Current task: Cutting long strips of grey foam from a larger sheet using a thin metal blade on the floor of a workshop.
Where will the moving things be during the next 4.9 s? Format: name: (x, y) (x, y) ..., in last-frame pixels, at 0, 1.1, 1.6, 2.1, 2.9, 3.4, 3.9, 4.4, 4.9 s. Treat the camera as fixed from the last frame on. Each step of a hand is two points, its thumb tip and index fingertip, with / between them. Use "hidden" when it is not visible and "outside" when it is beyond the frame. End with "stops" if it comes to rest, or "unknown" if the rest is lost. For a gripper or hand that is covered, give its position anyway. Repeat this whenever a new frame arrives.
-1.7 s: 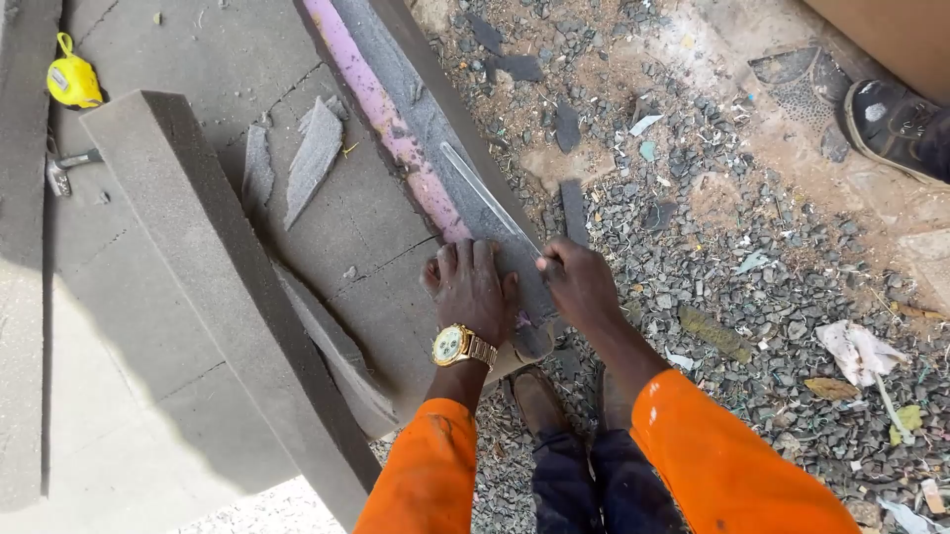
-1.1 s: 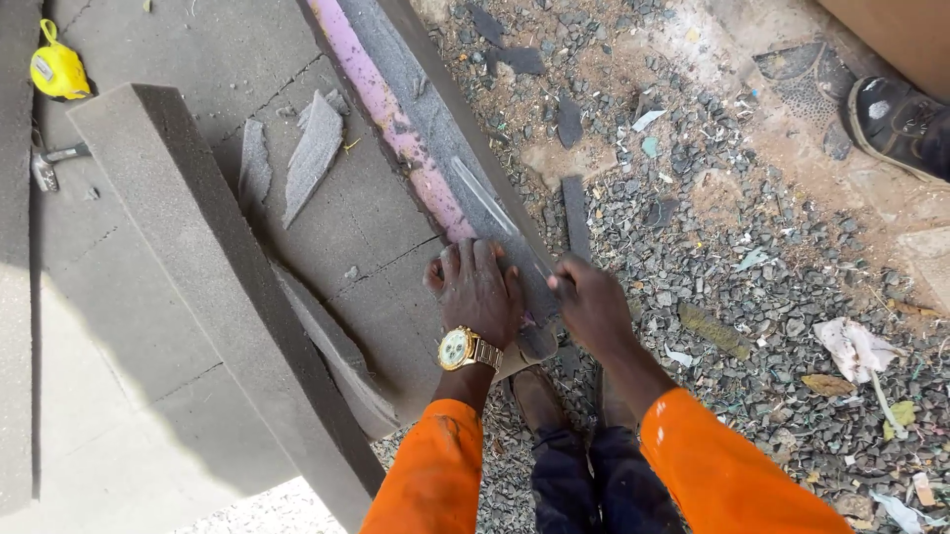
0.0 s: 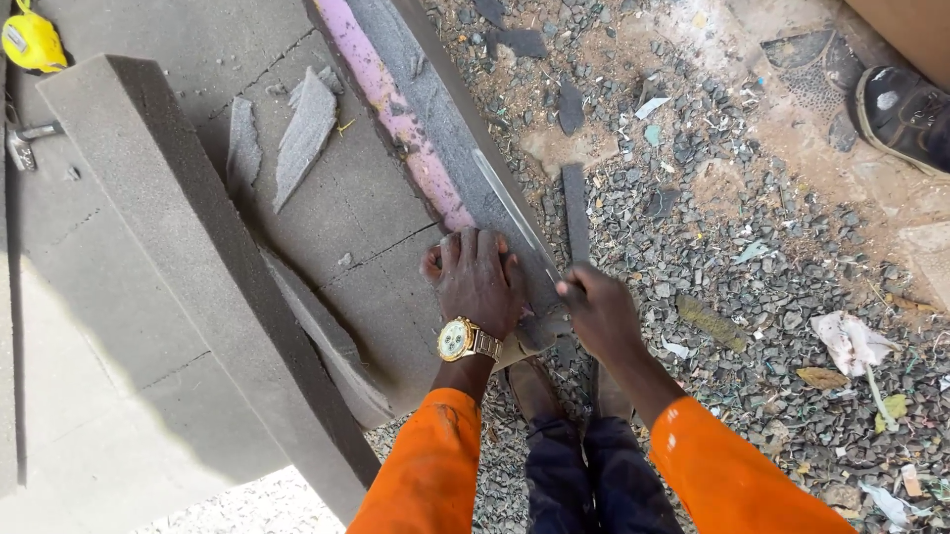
thin metal blade: (527, 237) hidden (556, 261) (469, 255) (368, 227) (299, 208) stops
long thick grey foam strip: (211, 282) (211, 282) (211, 282) (245, 352) outside (394, 97) (387, 80) (351, 8) outside
left hand: (514, 263)/(500, 257) (508, 264)/(496, 262) (511, 290)/(500, 248) (308, 367)/(169, 356) (51, 287)/(16, 245) (376, 256)/(372, 223) (319, 138)/(287, 100) outside outside
right hand: (564, 279)/(566, 299) (554, 292)/(560, 307) (589, 316)/(601, 341) (490, 317)/(495, 331) (72, 433)/(212, 246) (425, 173)/(480, 107) (395, 130)/(432, 55) outside outside

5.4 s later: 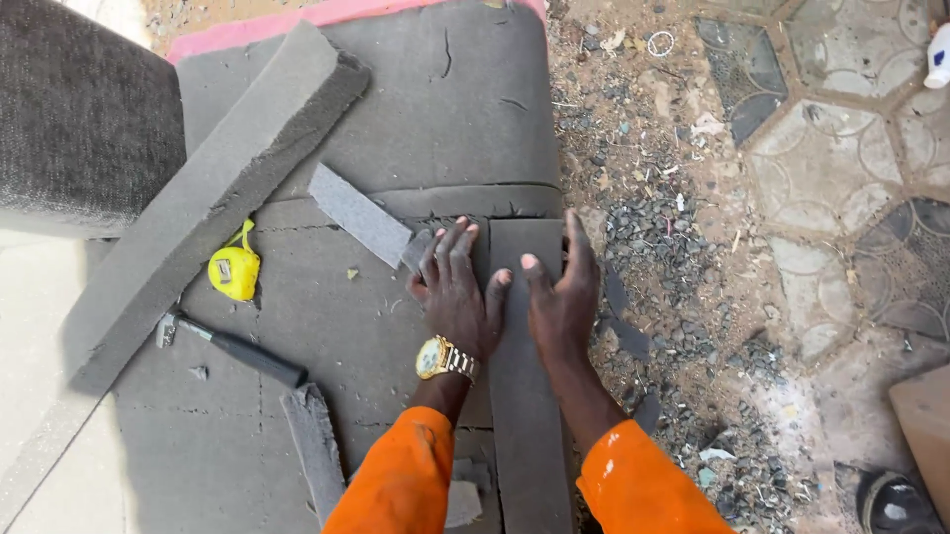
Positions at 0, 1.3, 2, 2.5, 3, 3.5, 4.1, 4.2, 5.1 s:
long thick grey foam strip: (530, 423) (518, 481) (514, 505) (515, 469) (515, 463) (522, 470) (534, 491) (529, 493) (557, 482)
left hand: (508, 272)/(474, 228) (516, 357)/(516, 311) (516, 452)/(499, 387) (503, 438)/(491, 380) (513, 435)/(497, 381) (517, 431)/(498, 377) (516, 432)/(499, 378) (515, 433)/(496, 377) outside
right hand: (529, 256)/(571, 210) outside/(550, 495) (492, 333)/(483, 287) (497, 319)/(483, 272) (500, 293)/(549, 227) (507, 374)/(568, 324) outside outside outside

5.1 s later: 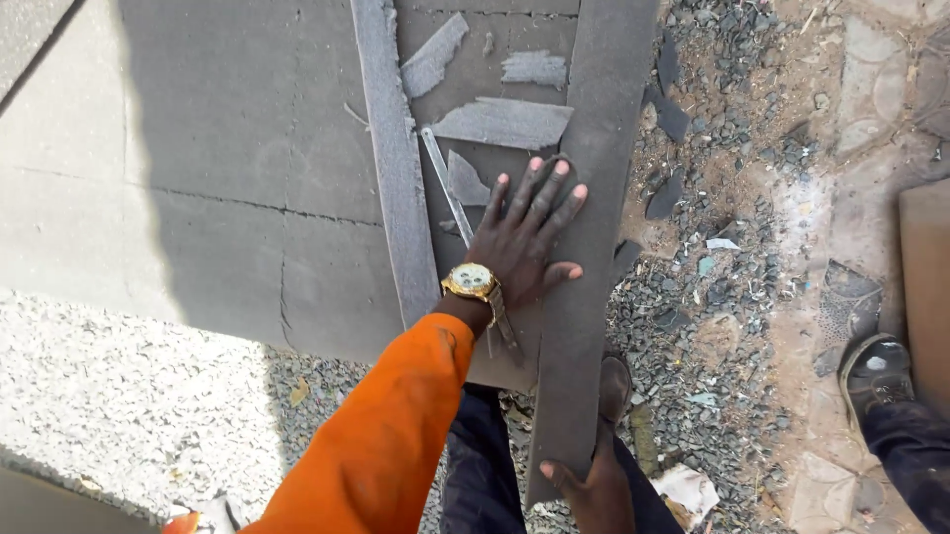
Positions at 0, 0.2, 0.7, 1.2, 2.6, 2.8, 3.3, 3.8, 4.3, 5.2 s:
long thick grey foam strip: (597, 185) (595, 188) (589, 200) (588, 215) (616, 183) (604, 211) (628, 122) (636, 63) (622, 102) (598, 181)
flat pointed grey foam scrap: (505, 123) (505, 123) (505, 123) (505, 123) (505, 123) (485, 80) (482, 112) stops
left hand: (586, 274)/(584, 189) (584, 274)/(581, 189) (581, 279)/(579, 195) (578, 280)/(579, 195) (608, 236)/(595, 142) (640, 121)/(615, 25) (643, 100)/(621, 7) (643, 102)/(620, 6) (640, 109)/(614, 19) (564, 377)/(545, 321)
right hand: (546, 460)/(595, 410) (572, 458)/(622, 395) (566, 449)/(603, 391) (546, 403)/(581, 360) (570, 310)/(614, 285) (597, 249)/(638, 222) (619, 166)/(662, 145) (611, 139)/(647, 110) (609, 153)/(650, 124) (566, 428)/(606, 383)

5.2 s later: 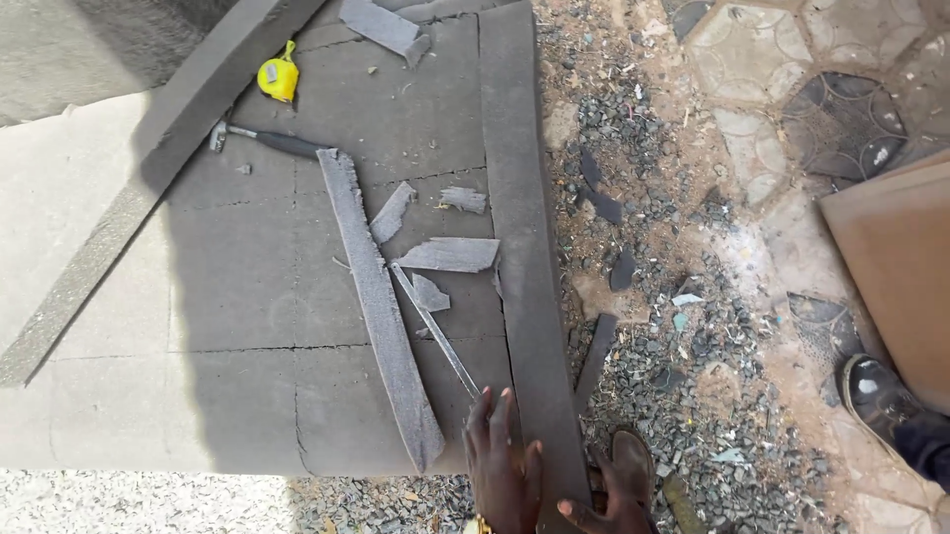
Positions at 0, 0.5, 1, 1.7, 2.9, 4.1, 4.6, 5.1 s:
thin metal blade: (445, 349) (445, 349) (445, 349) (462, 380) (642, 530) (552, 485) (553, 471) (553, 464)
long thick grey foam strip: (527, 274) (518, 276) (504, 239) (275, 286) (289, 402) stops
left hand: (534, 441)/(506, 394) (562, 456)/(515, 416) (544, 475)/(433, 411) (364, 422)/(282, 399) (553, 451)/(577, 410) (514, 385)/(540, 366) (576, 455)/(577, 440) (584, 461)/(592, 434)
right hand: (564, 498)/(597, 448) (548, 511)/(567, 454) (553, 515)/(556, 474) (487, 454)/(495, 419) outside (537, 495)/(543, 475) (539, 486)/(541, 473) (540, 476)/(540, 466)

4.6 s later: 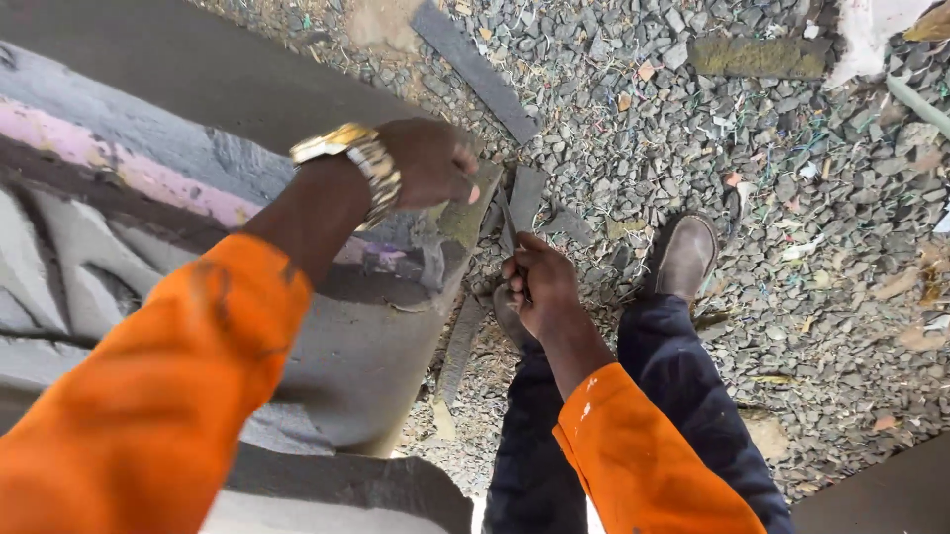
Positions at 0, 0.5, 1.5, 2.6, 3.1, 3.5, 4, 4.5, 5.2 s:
thin metal blade: (508, 230) (504, 221) (484, 217) (443, 320) (370, 386) (454, 348) (548, 304) (532, 241) (512, 212)
thin grey-yellow foam offcut: (463, 220) (463, 220) (463, 220) (463, 220) (463, 220) (463, 220) (483, 186) (476, 171) (472, 182)
left hand: (468, 199)/(469, 179) (427, 209)/(408, 167) (419, 182)/(399, 156) (424, 171)/(395, 154) (419, 176)/(388, 162) (462, 311)/(466, 226) (435, 259)/(458, 229) (465, 207)/(456, 206) (474, 184)/(469, 169)
right hand: (523, 255)/(525, 237) (513, 247)/(517, 233) (486, 248)/(491, 233) (443, 338)/(446, 297) (335, 447)/(388, 375) unknown

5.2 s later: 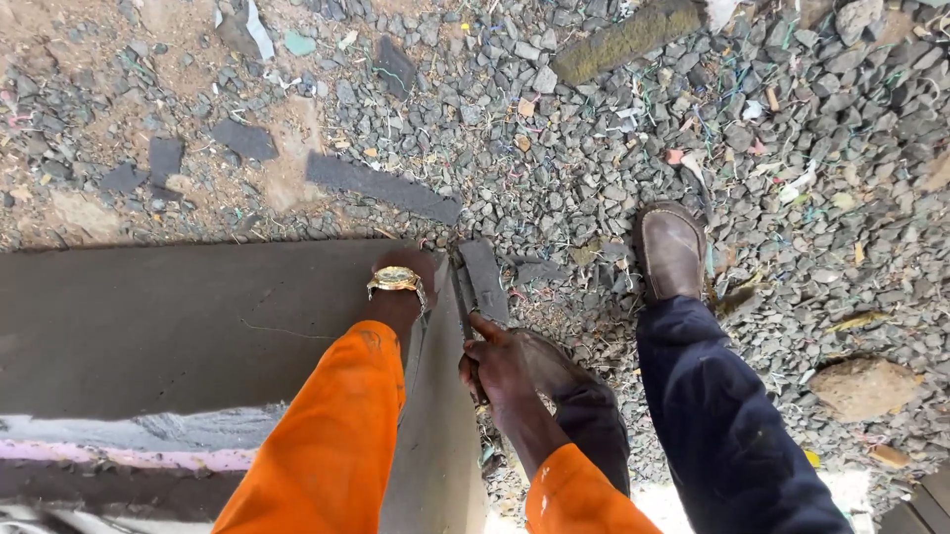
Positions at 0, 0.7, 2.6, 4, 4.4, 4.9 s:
thin metal blade: (463, 309) (451, 302) hidden outside outside outside
thin grey-yellow foam offcut: (436, 274) (436, 272) (399, 348) (381, 351) (402, 332) (385, 282)
left hand: (431, 285)/(421, 273) (426, 280)/(421, 276) (358, 471)/(362, 414) (375, 370)/(366, 390) (402, 337)/(381, 365) (362, 255)/(368, 263)
right hand: (471, 344)/(474, 320) (461, 336)/(456, 309) unknown

